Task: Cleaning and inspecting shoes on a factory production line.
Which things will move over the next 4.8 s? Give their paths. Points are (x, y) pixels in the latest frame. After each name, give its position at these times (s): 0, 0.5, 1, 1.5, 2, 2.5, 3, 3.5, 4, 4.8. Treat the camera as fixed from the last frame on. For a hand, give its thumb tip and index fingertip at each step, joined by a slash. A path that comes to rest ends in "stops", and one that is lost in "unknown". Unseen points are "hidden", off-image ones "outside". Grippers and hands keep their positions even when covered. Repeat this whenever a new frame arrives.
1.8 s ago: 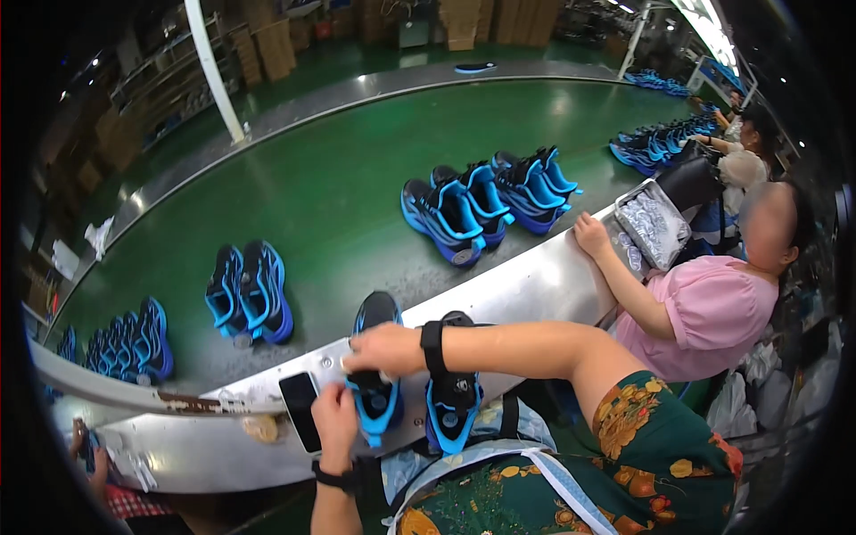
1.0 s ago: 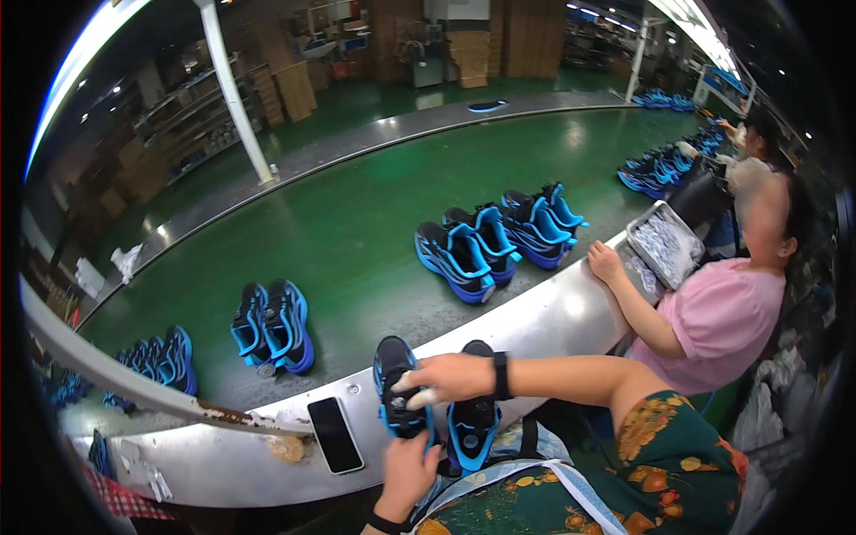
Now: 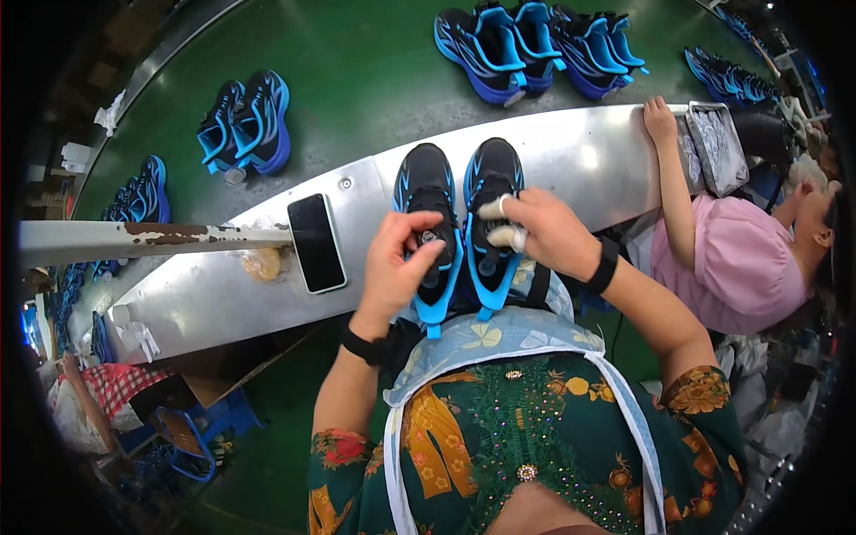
black and blue sneaker: (427, 227) (429, 234) (432, 233) (433, 232) (433, 233) (437, 228) (437, 232) (441, 233) (444, 234) (426, 229)
black and blue sneaker: (494, 221) (495, 226) (498, 223) (500, 221) (500, 220) (497, 220) (312, 90) stops
left hand: (432, 250)/(432, 217) (433, 262)/(439, 233) (433, 262)/(438, 232) (430, 264)/(438, 239) (434, 260)/(433, 229) (449, 261)/(443, 218) (440, 264)/(420, 244) (455, 270)/(458, 238) (446, 279)/(469, 286) (430, 267)/(451, 272)
right hand: (490, 245)/(498, 220) (498, 241)/(507, 217) (498, 247)/(506, 215) (497, 258)/(495, 221) (496, 250)/(507, 223) (503, 248)/(506, 217) (463, 199)/(442, 166) (462, 197)/(438, 174) (464, 194)/(455, 179) (452, 249)/(444, 228)

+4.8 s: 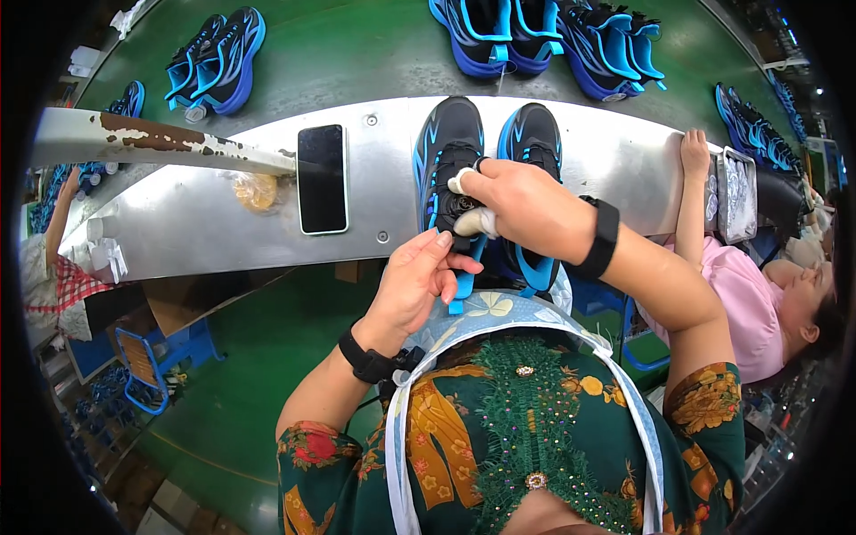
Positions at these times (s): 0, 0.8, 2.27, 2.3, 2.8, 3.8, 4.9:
black and blue sneaker: (451, 187) (456, 187) (232, 37) stops
black and blue sneaker: (471, 35) (471, 35) (434, 10) (433, 10) (433, 128) (439, 143) (458, 150)
black and blue sneaker: (532, 32) (532, 32) (493, 12) (491, 12) (506, 177) (507, 197) (516, 216)
left hand: (442, 230)/(461, 240) (446, 234)/(466, 236) (461, 48)/(441, 40) (467, 58)/(448, 51) (418, 224)/(425, 204) (501, 240)/(504, 254) (463, 202)/(456, 222)
right hand: (472, 216)/(469, 191) (473, 219)/(488, 199) (507, 57)/(507, 25) (501, 54)/(502, 23) (495, 291)/(495, 267) (527, 221)/(502, 196) (471, 176)/(442, 152)

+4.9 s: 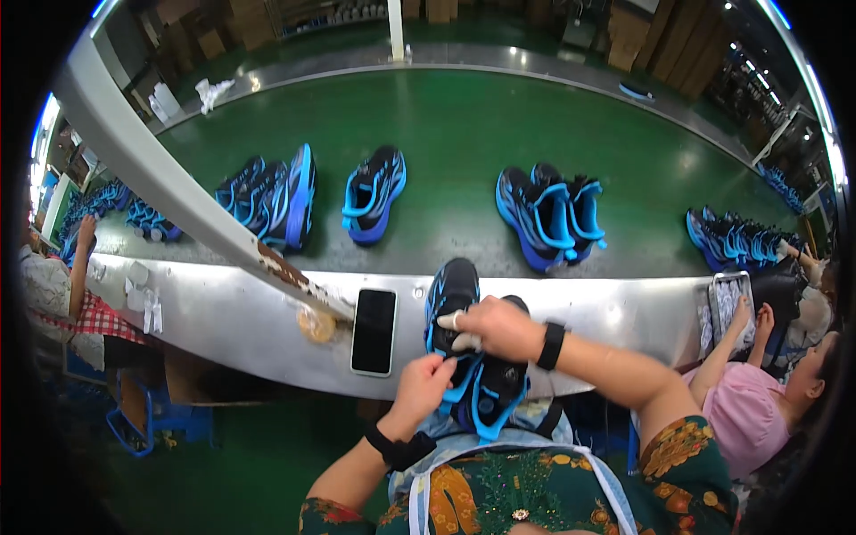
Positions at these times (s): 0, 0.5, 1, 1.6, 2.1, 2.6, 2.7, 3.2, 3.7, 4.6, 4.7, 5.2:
black and blue sneaker: (452, 321) (458, 335) (467, 332) (468, 343) (476, 338) (481, 345) (481, 345) (479, 343) (480, 343) (480, 353) stops
black and blue sneaker: (498, 374) (510, 364) (517, 363) (521, 375) (533, 369) (537, 371) (538, 371) stops
left hand: (454, 362)/(449, 377) (462, 385)/(465, 372) (476, 352)/(483, 343) (484, 362)/(488, 344) (491, 354)/(490, 333) (498, 359)/(500, 343) (498, 360)/(500, 344) (500, 358)/(502, 340) (497, 365)/(502, 337) (504, 371)/(517, 330) (502, 371)/(512, 338) (492, 367)/(511, 348)
right hand: (461, 342)/(440, 322) (516, 394)/(497, 369) (506, 386)/(518, 367) (514, 396)/(529, 378) (528, 399)/(538, 374) (529, 394)/(542, 365) (530, 406)/(540, 381) (526, 398)/(538, 374) (535, 362)/(538, 345) (499, 310)/(492, 292) stops

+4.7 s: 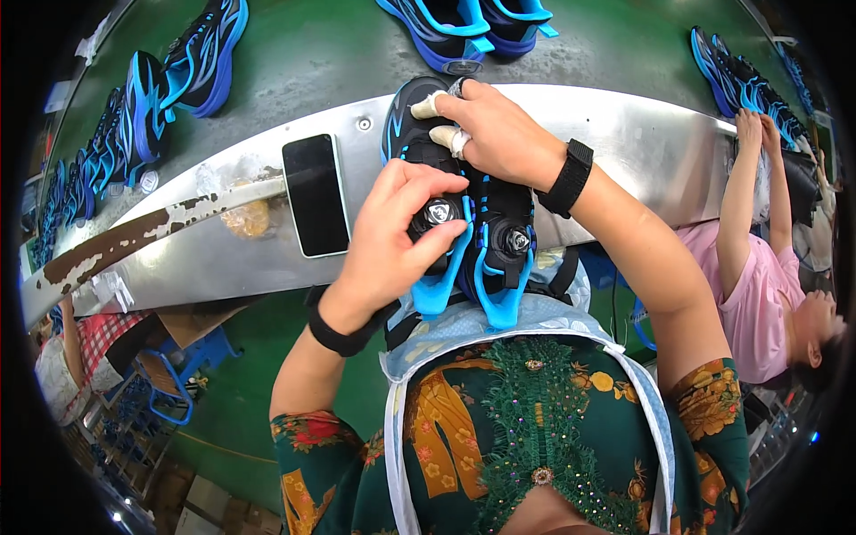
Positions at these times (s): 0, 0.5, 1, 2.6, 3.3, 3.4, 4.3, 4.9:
black and blue sneaker: (427, 195) (427, 195) (424, 189) (504, 168) outside stops
black and blue sneaker: (503, 230) (503, 230) (503, 230) (567, 193) (613, 26) stops
black and blue sneaker: (435, 29) (435, 29) (435, 29) (435, 29) (407, 62) (428, 90) (482, 143) (482, 143)
black and blue sneaker: (514, 24) (514, 24) (514, 24) (514, 24) (491, 50) (516, 82) (556, 207) (553, 205)
left hand: (452, 233)/(460, 182) (436, 233)/(461, 199) (433, 226)/(451, 168) (487, 222)/(473, 152) (426, 126)/(419, 105) (435, 159)/(431, 133) (503, 257)/(510, 257) (538, 255)/(540, 267)
right hand: (438, 136)/(425, 109) (434, 133)/(420, 109) (436, 132)/(424, 107) (559, 242)/(577, 187) (488, 105)/(485, 88) (509, 148)/(506, 130) (561, 227)/(532, 213) (559, 243)/(544, 211)

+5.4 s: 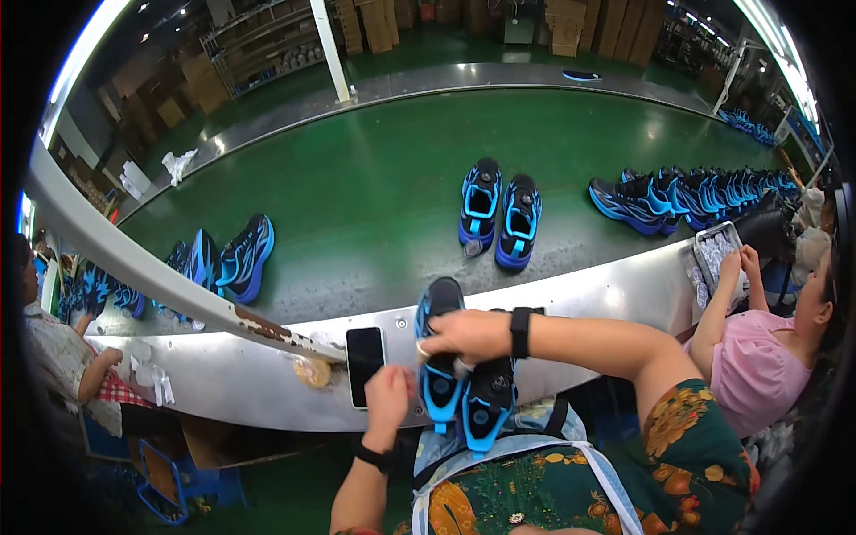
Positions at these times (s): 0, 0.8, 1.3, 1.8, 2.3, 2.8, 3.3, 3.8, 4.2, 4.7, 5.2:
black and blue sneaker: (440, 350) (437, 341) (446, 349) (448, 355) (449, 367) (454, 359) stops
black and blue sneaker: (490, 391) (490, 391) (490, 391) (512, 370) (514, 382) (516, 371) stops
left hand: (402, 369)/(409, 373) (440, 365)/(448, 373) (457, 390)/(457, 382) (472, 367)/(464, 350) (461, 378)/(457, 356) (462, 370)/(460, 348) (470, 370)/(462, 347) (464, 369)/(459, 345) (462, 375)/(467, 341) (462, 377)/(467, 336) (472, 382)/(476, 341)
right hand: (454, 360)/(420, 348) (456, 352)/(420, 343) (481, 365)/(462, 347) (503, 389)/(506, 366) (505, 405)/(511, 384) (516, 399)/(521, 375) (516, 397)/(523, 373) (518, 399)/(517, 371) (521, 402)/(515, 367) stops

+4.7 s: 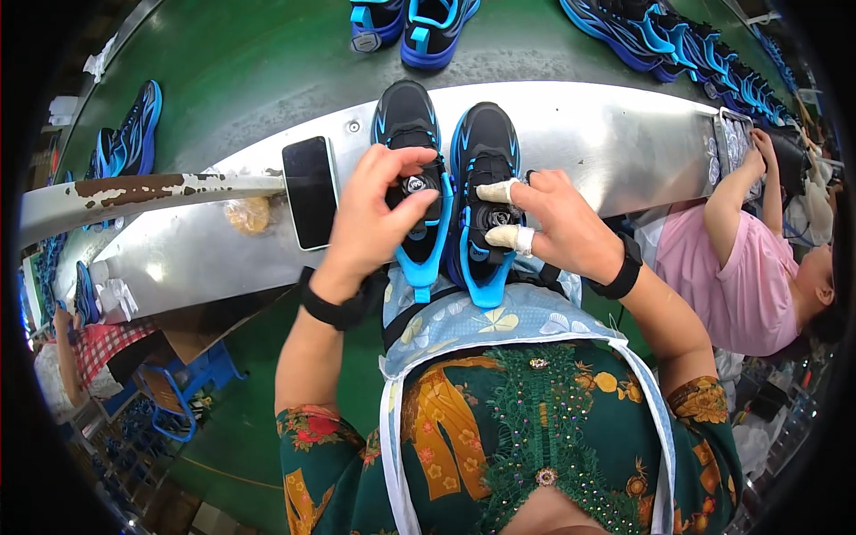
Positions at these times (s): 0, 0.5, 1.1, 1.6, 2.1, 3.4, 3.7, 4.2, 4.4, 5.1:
black and blue sneaker: (411, 185) (413, 186) (412, 184) (414, 186) (414, 185) (414, 185) (414, 185) (425, 174) (417, 65) outside
black and blue sneaker: (486, 201) (486, 200) (485, 201) (484, 201) (487, 199) (487, 189) (486, 190) (488, 184) (481, 72) outside
left hand: (418, 205)/(426, 148) (431, 213)/(438, 156) (422, 206)/(432, 158) (420, 211)/(444, 166) (376, 249)/(382, 225) (478, 233)/(502, 240) (477, 233)/(504, 239) (419, 226)/(388, 169) (410, 87)/(395, 63) (598, 62)/(593, 44)
right hand: (496, 237)/(492, 195) (494, 236)/(488, 192) (493, 237)/(487, 192) (495, 237)/(490, 191) (499, 241)/(483, 202) (497, 231)/(493, 196) (490, 233)/(494, 195) (496, 231)/(527, 160) (495, 84)/(508, 38) (631, 78)/(632, 66)

